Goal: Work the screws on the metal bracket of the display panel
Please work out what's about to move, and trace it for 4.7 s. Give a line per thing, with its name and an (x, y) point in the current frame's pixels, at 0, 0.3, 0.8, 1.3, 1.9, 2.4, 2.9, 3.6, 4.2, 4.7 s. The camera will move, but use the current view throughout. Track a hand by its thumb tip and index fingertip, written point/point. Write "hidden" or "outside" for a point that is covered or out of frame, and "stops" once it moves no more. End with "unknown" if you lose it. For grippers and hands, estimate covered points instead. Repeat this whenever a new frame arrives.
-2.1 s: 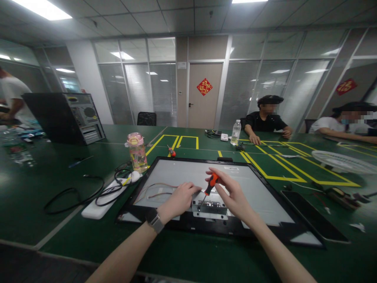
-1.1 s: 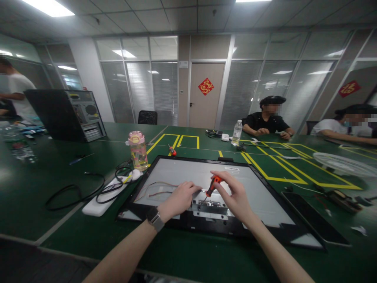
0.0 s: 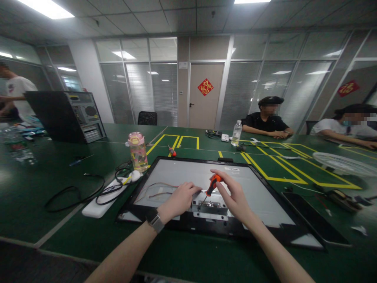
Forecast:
left hand: (191, 195)/(203, 192) (191, 195)/(202, 191) (191, 195)/(202, 191) (191, 194)/(197, 189) (197, 213)/(198, 189) stops

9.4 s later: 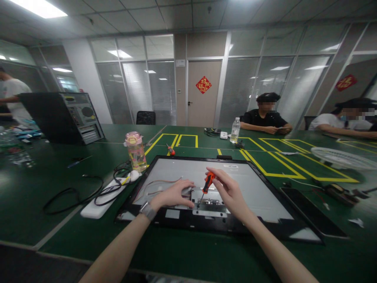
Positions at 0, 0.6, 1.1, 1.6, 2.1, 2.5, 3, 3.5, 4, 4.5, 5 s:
right hand: (214, 180)/(206, 169) (214, 178)/(207, 170) (213, 179)/(208, 175) (214, 178)/(208, 172) (215, 177)/(208, 171) (215, 178)/(208, 172) (216, 177)/(209, 169) (214, 178)/(209, 167) (215, 177)/(210, 168) (212, 181)/(210, 177) (214, 179)/(209, 177)

